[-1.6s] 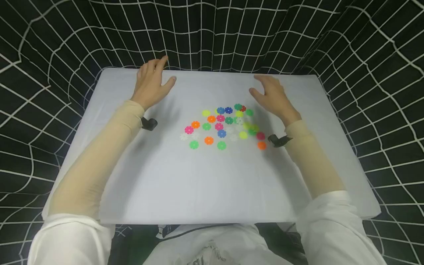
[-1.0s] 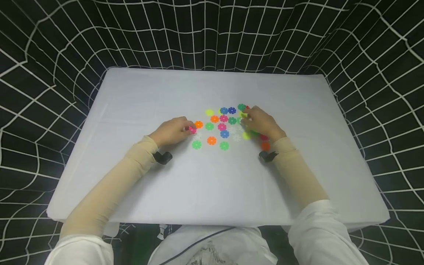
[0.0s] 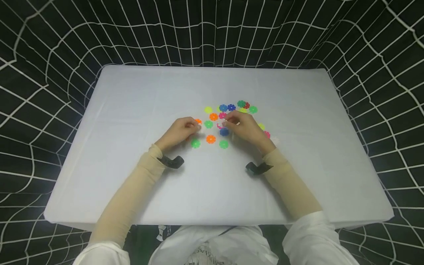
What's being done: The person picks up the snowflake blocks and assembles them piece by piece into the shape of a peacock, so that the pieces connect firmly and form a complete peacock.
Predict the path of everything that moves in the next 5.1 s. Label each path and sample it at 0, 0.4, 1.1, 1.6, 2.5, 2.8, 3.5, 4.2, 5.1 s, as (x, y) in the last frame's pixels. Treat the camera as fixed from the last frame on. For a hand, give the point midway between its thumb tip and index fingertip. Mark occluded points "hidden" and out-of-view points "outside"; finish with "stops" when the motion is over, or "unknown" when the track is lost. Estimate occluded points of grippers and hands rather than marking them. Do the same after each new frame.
white snowflake block: (198, 131) (208, 129) (208, 132) (210, 134) (210, 136) (208, 135) (206, 129) stops
white snowflake block: (222, 122) (219, 126) (218, 129) (219, 131) (218, 135) (215, 132) (206, 124) hidden (206, 124)
blue snowflake block: (224, 132) hidden hidden hidden hidden hidden (225, 132) (210, 125) (212, 127)
left hand: (204, 130) (210, 132) (210, 136) (211, 137) (214, 139) (213, 136) (209, 132) stops
right hand: (228, 123) (224, 127) (223, 132) (224, 133) (223, 137) (220, 136) (229, 132) (217, 125) (220, 131)

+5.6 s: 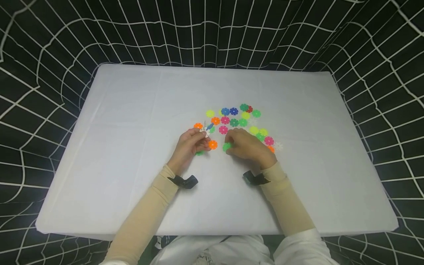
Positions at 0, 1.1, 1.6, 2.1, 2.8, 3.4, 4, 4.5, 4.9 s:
green snowflake block: (227, 147) (216, 134) (214, 136) (211, 129) (211, 128) (215, 131) (212, 128) stops
orange snowflake block: (213, 145) (213, 145) (213, 145) (212, 145) (214, 135) (217, 137) (214, 133) stops
right hand: (231, 147) (221, 136) (218, 136) (217, 144) (220, 138) (221, 139) (236, 131) (243, 139) (243, 143)

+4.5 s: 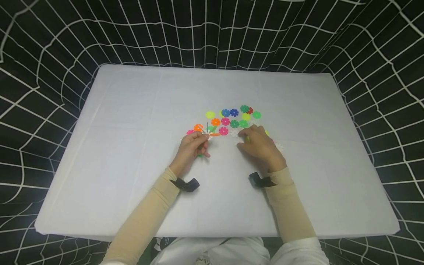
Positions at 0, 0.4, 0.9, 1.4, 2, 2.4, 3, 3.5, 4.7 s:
blue snowflake block: (208, 127) (209, 127) (209, 126) (207, 127) (205, 129) (206, 126) (203, 123) stops
green snowflake block: (213, 130) (214, 129) (214, 127) (213, 129) (211, 130) (212, 128) (209, 125) (205, 121) (207, 124)
orange snowflake block: (215, 135) (215, 134) (217, 132) (217, 133) (215, 134) (214, 133) (211, 131) (209, 126) (212, 128)
white snowflake block: (239, 141) (240, 141) (225, 137) (219, 137) (215, 137) (213, 138) (209, 136) (210, 131) (213, 134)
right hand: (243, 140) (244, 144) (228, 138) (224, 141) (220, 142) (219, 143) (235, 127) (228, 133) (225, 136)

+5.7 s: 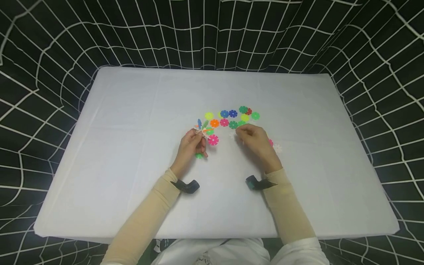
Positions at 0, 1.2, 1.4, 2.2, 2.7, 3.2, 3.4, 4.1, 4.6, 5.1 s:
white snowflake block: (202, 132) (206, 135) (206, 135) (208, 138) (207, 137) (206, 136) (206, 136) (208, 138) (210, 139) (210, 140)
white snowflake block: (196, 129) (201, 130) (201, 130) (202, 132) (204, 131) (204, 130) (204, 129) (206, 130) (208, 132) hidden
blue snowflake block: (199, 124) (206, 127) (206, 127) (208, 130) (211, 131) (210, 130) (210, 129) (212, 131) (214, 133) (216, 133)
green snowflake block: (205, 124) (211, 130) (211, 130) (213, 132) (214, 135) (214, 134) (213, 135) (216, 136) stops
orange snowflake block: (208, 130) (213, 135) (213, 135) (214, 138) (212, 142) (212, 141) (211, 140) (213, 143) stops
white snowflake block: (207, 136) (211, 141) (211, 141) (211, 143) (207, 144) (206, 144) (206, 143) (208, 146) stops
pink snowflake block: (213, 140) (216, 146) (216, 146) (216, 149) (207, 152) (207, 151) (206, 151) (209, 153) stops
white snowflake block: (234, 135) (225, 135) (224, 136) (221, 139) (218, 146) (217, 145) (217, 145) (219, 147) stops
yellow snowflake block: (249, 142) (249, 142) (249, 142) (249, 142) (249, 142) (249, 142) (249, 142) (248, 136) (228, 138) (226, 138)
left hand: (206, 136) (210, 140) (210, 139) (211, 141) (208, 140) (209, 139) (208, 140) (211, 140) stops
right hand: (241, 131) (229, 133) (227, 134) (223, 138) (229, 136) (249, 129) (252, 132) (249, 136) (234, 134) (231, 135)

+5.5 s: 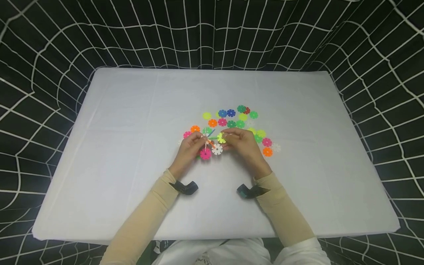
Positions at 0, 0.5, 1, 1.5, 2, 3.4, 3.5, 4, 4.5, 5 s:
pink snowflake block: (206, 154) (204, 155) (199, 151) (199, 151) (197, 151) stops
white snowflake block: (217, 149) (216, 149) (210, 150) (211, 149) (209, 151) stops
teal green snowflake block: (231, 124) (231, 124) (231, 124) (231, 124) (231, 123) (218, 130) stops
right hand: (227, 135) (225, 135) (227, 136) (244, 120) (236, 122) (223, 127) (222, 127) (222, 127) (221, 130) (240, 121)

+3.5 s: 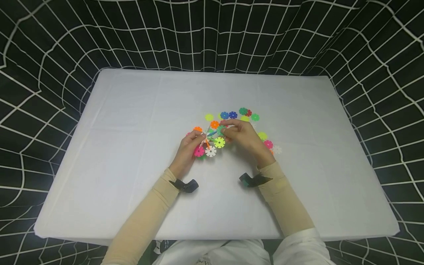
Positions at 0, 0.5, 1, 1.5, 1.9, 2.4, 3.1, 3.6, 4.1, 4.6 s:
white snowflake block: (206, 138) (206, 138) (206, 138) (206, 138) (206, 138) (207, 138) (209, 141) (210, 141) (209, 142) (196, 131)
white snowflake block: (208, 130) (208, 130) (209, 130) (209, 131) (208, 131) (210, 131) (213, 134) (214, 135) (212, 136) (196, 123)
blue snowflake block: (213, 134) (213, 135) (213, 135) (213, 136) (212, 136) (214, 137) (216, 139) (216, 140) (216, 141) (201, 124)
green snowflake block: (212, 140) (212, 140) (212, 141) (211, 141) (212, 141) (212, 142) (215, 145) (215, 146) (214, 146) (204, 129)
orange snowflake block: (208, 144) (208, 144) (208, 145) (207, 145) (207, 145) (208, 145) (209, 149) (210, 149) (209, 149) (200, 136)
white snowflake block: (211, 152) (211, 152) (210, 152) (209, 152) (209, 152) (209, 153) (210, 156) (210, 157) (210, 157) (206, 141)
yellow snowflake block: (219, 142) (220, 143) (219, 144) (219, 144) (219, 145) (219, 145) (221, 150) (221, 150) (220, 150) (210, 129)
teal green snowflake block: (221, 131) (220, 131) (219, 133) (220, 133) (220, 133) (220, 134) (223, 138) (223, 139) (222, 140) (206, 118)
white snowflake block: hidden hidden hidden hidden (244, 133) (243, 131) (219, 127) (217, 128) (216, 130) (197, 115)
left hand: (209, 138) (209, 138) (210, 138) (209, 138) (209, 138) (210, 138) (213, 140) (213, 141) (213, 141) (201, 130)
right hand: (225, 128) (225, 128) (223, 131) (242, 123) (251, 128) (248, 130) (222, 124) (221, 125) (219, 127) (216, 136)

